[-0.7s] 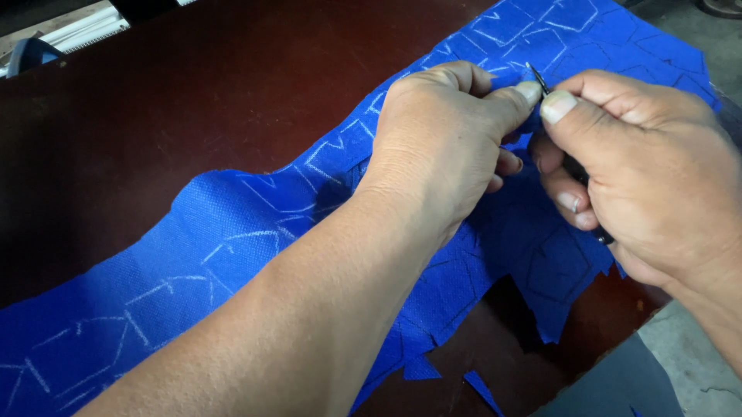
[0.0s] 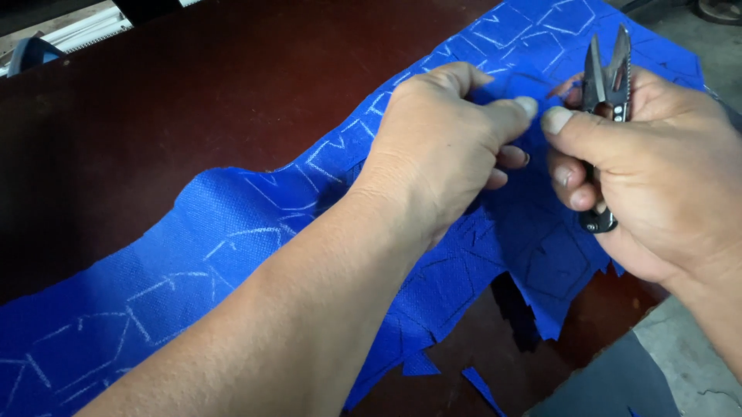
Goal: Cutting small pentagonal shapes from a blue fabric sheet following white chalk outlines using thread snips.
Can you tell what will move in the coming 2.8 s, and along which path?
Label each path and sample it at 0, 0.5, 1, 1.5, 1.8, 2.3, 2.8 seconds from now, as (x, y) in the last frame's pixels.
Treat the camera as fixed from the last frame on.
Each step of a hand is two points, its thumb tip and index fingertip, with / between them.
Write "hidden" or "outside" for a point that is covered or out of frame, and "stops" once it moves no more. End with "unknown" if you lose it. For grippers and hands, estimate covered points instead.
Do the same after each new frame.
black thread snips: (603, 133) (605, 134) (613, 133) (570, 156) (562, 157) (557, 159) (552, 155)
small blue fabric piece: (522, 102) (508, 89) (509, 98) (499, 87) (493, 89) (505, 89) (495, 92)
left hand: (533, 105)/(509, 105) (501, 80)/(496, 94) (497, 102)/(495, 95) (493, 81)/(485, 85) (496, 92)/(493, 74) (518, 82)/(513, 101) (503, 92)/(508, 104)
right hand: (551, 108)/(564, 100) (612, 56)/(553, 83) (579, 95)/(565, 80) (573, 94)/(527, 117) (555, 100)/(532, 149) (546, 106)/(525, 133) (540, 111)/(518, 126)

